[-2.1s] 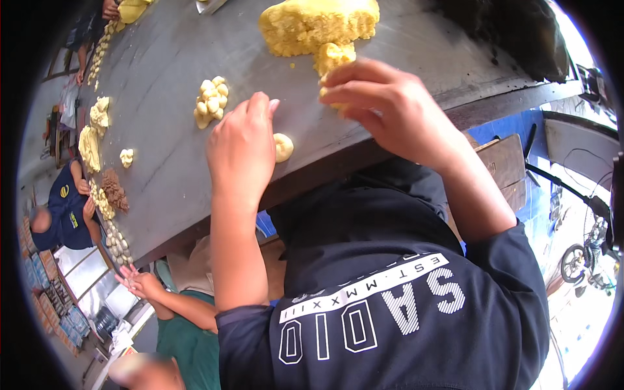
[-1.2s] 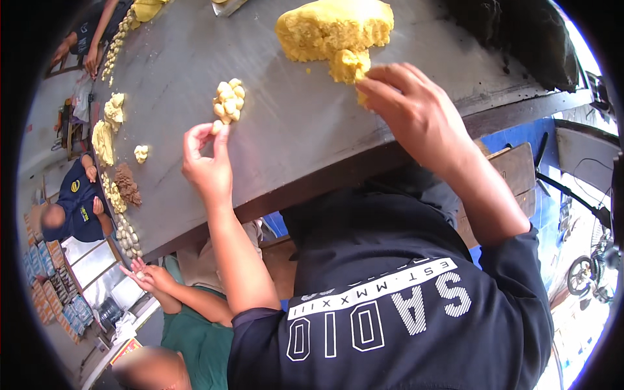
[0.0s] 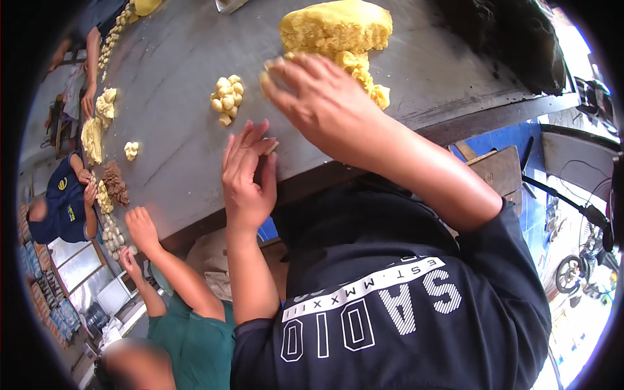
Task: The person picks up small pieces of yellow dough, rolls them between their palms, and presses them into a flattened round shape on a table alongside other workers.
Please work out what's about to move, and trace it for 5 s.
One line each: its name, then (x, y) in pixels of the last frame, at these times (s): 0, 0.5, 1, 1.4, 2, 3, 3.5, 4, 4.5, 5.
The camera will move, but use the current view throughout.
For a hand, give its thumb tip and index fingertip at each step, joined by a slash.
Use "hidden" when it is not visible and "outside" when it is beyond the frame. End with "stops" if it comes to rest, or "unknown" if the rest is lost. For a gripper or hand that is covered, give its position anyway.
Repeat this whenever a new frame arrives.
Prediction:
pale dough piece: (270, 148) (270, 148) (268, 149) (268, 150) (286, 113) (293, 138) (286, 142) (308, 156) (307, 157) (297, 149)
pale dough piece: (266, 82) (272, 96) stops
small lump of yellow filling: (380, 96) (367, 102) (366, 99) (381, 106) (296, 113) hidden hidden hidden hidden hidden
left hand: (268, 150)/(264, 132) (273, 158)/(267, 141) (301, 72)/(286, 86) (258, 147)/(249, 139) (276, 128)/(260, 100) (303, 147)/(301, 130) (273, 131)/(292, 130) (345, 172)/(315, 144) (352, 174)/(315, 157) (245, 108)/(258, 131)
right hand: (288, 104)/(276, 91) (371, 109)/(370, 90) (373, 106)/(369, 94) (377, 117)/(377, 97) (307, 131)/(300, 117) (383, 100)/(369, 83) (352, 110)/(348, 103) (331, 152)/(330, 140) (333, 116)/(322, 93) (347, 87)/(333, 78)

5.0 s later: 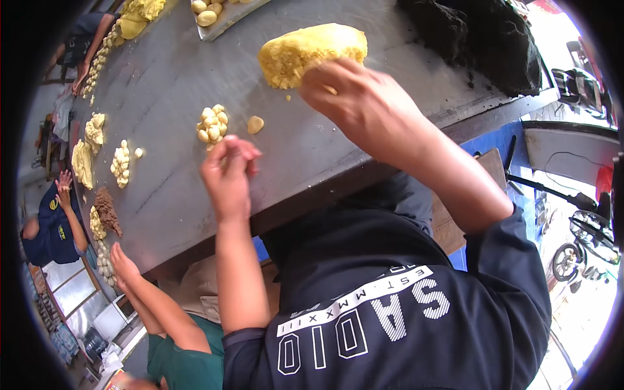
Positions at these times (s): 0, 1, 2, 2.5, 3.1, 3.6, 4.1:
pale dough piece: (283, 173) (264, 158) (281, 174) (274, 177) (228, 29) hidden hidden
pale dough piece: (255, 125) (255, 125) (255, 125) (255, 125) (255, 125) (267, 154) (256, 163)
left hand: (231, 136)/(245, 157) (276, 166)/(278, 158) (294, 177)/(267, 142) (277, 164)/(264, 164) (184, 133)/(186, 93) (269, 161)/(264, 149) (266, 173)/(261, 150)
right hand: (327, 111)/(314, 103) (304, 105)/(302, 107) (338, 128)/(329, 118) (348, 129)/(335, 120) (341, 122)/(339, 100) (357, 135)/(347, 120) (359, 132)/(357, 116)

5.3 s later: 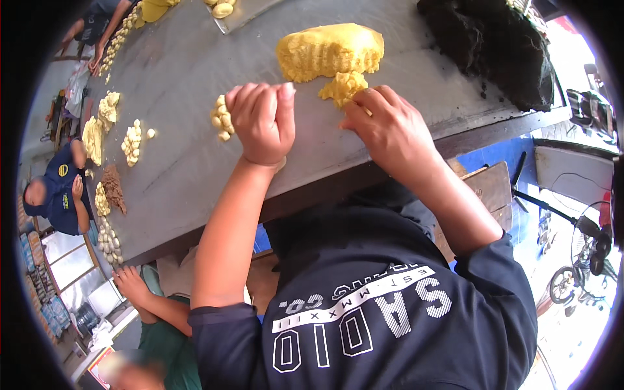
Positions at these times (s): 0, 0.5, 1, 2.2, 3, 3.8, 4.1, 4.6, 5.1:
pale dough piece: (281, 164) (274, 159) (278, 141) (281, 166) (289, 163) hidden hidden (283, 159) (295, 155)
small lump of yellow filling: (359, 110) (362, 126) (290, 144) hidden hidden hidden hidden hidden hidden
left hand: (292, 88)/(287, 100) (265, 158)/(260, 149) (264, 147)/(254, 122) (295, 163)/(293, 157) (322, 169)/(302, 158) (323, 177)/(297, 168) (276, 154)/(279, 165) (297, 151)/(292, 170) (293, 156)/(289, 116)
right hand: (353, 127)/(355, 121) (369, 138)/(361, 120) (309, 161)/(294, 144) (356, 115)/(356, 110) (341, 137)/(342, 130) (330, 112)/(332, 100) (340, 126)/(328, 111) (348, 117)/(345, 112) (357, 131)/(350, 114)

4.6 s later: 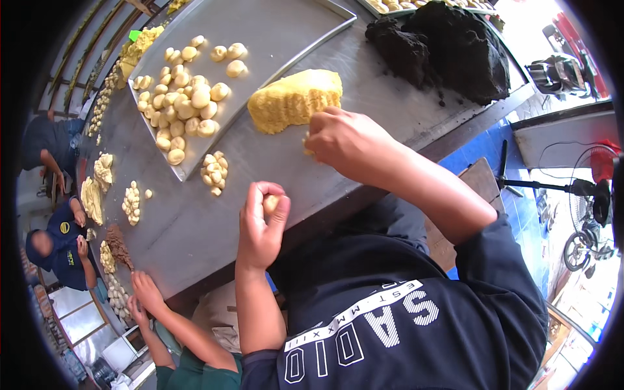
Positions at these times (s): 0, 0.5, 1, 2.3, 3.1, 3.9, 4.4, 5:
pale dough piece: hidden hidden hidden hidden (255, 214) (254, 215) (253, 215) (270, 181)
small lump of yellow filling: hidden hidden hidden (330, 155) (332, 149) (338, 141) (350, 157) (277, 183)
left hand: (282, 195)/(281, 212) (280, 199)/(270, 164) (288, 206)/(271, 178) (206, 175)/(200, 179) (262, 210)/(252, 205) (290, 162)/(276, 174) (235, 202)/(228, 195) (251, 201)/(240, 175)
right hand: (322, 156)/(319, 151) (332, 167)/(322, 153) (341, 165)/(329, 155) (336, 167)/(332, 159) (338, 160)/(331, 149) (341, 148)/(339, 136) (353, 161)/(347, 147) (289, 197)/(283, 188)

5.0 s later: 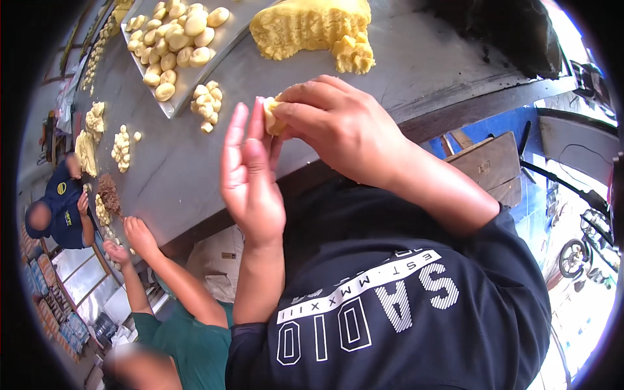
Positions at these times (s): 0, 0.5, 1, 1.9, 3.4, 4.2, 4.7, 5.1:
pale dough piece: (272, 115) (282, 154) (269, 145) (277, 153) hidden (283, 145) (271, 147) (271, 146)
left hand: (244, 139)/(235, 107) (322, 155)/(294, 136) (249, 147)/(283, 143) (318, 170)/(297, 149) (293, 116)/(282, 101) (275, 141)/(270, 115) (274, 157)/(256, 134) (269, 139)/(261, 137)
right hand: (294, 134)/(287, 123) (310, 163)/(295, 154) (367, 74)/(357, 55) (334, 95)/(330, 85) (334, 74)/(321, 67) (354, 85)/(337, 81) (362, 89)/(343, 77) (353, 73)/(338, 69)

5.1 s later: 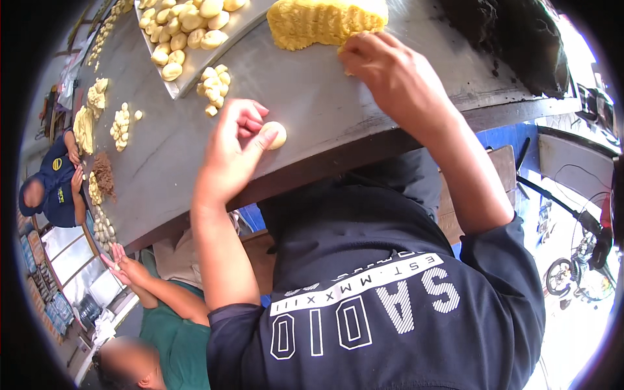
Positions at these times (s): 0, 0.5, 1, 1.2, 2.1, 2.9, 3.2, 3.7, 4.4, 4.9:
pale dough piece: (211, 110) (211, 110) (228, 128) (245, 127) hidden (275, 129) (276, 120) (279, 133) stops
small lump of yellow filling: hidden (359, 87) (377, 85) (374, 71) (377, 72) (336, 73) (328, 100) (286, 131) hidden hidden
left hand: (274, 128)/(266, 126) (270, 141)/(257, 133) (231, 130)/(220, 119) (252, 135)/(235, 109) (325, 54)/(304, 64) (262, 121)/(256, 120) (254, 117)/(247, 97) (294, 127)/(289, 118) (325, 163)/(300, 125) (265, 116)/(288, 125)
right hand: (364, 72)/(351, 66) (364, 100)/(353, 84) (379, 95)/(376, 77) (381, 81)/(373, 64) (384, 86)/(381, 71) (353, 87)/(341, 70) (349, 119)/(330, 102) (306, 150)/(296, 131) (341, 97)/(329, 75) (350, 95)/(347, 85)

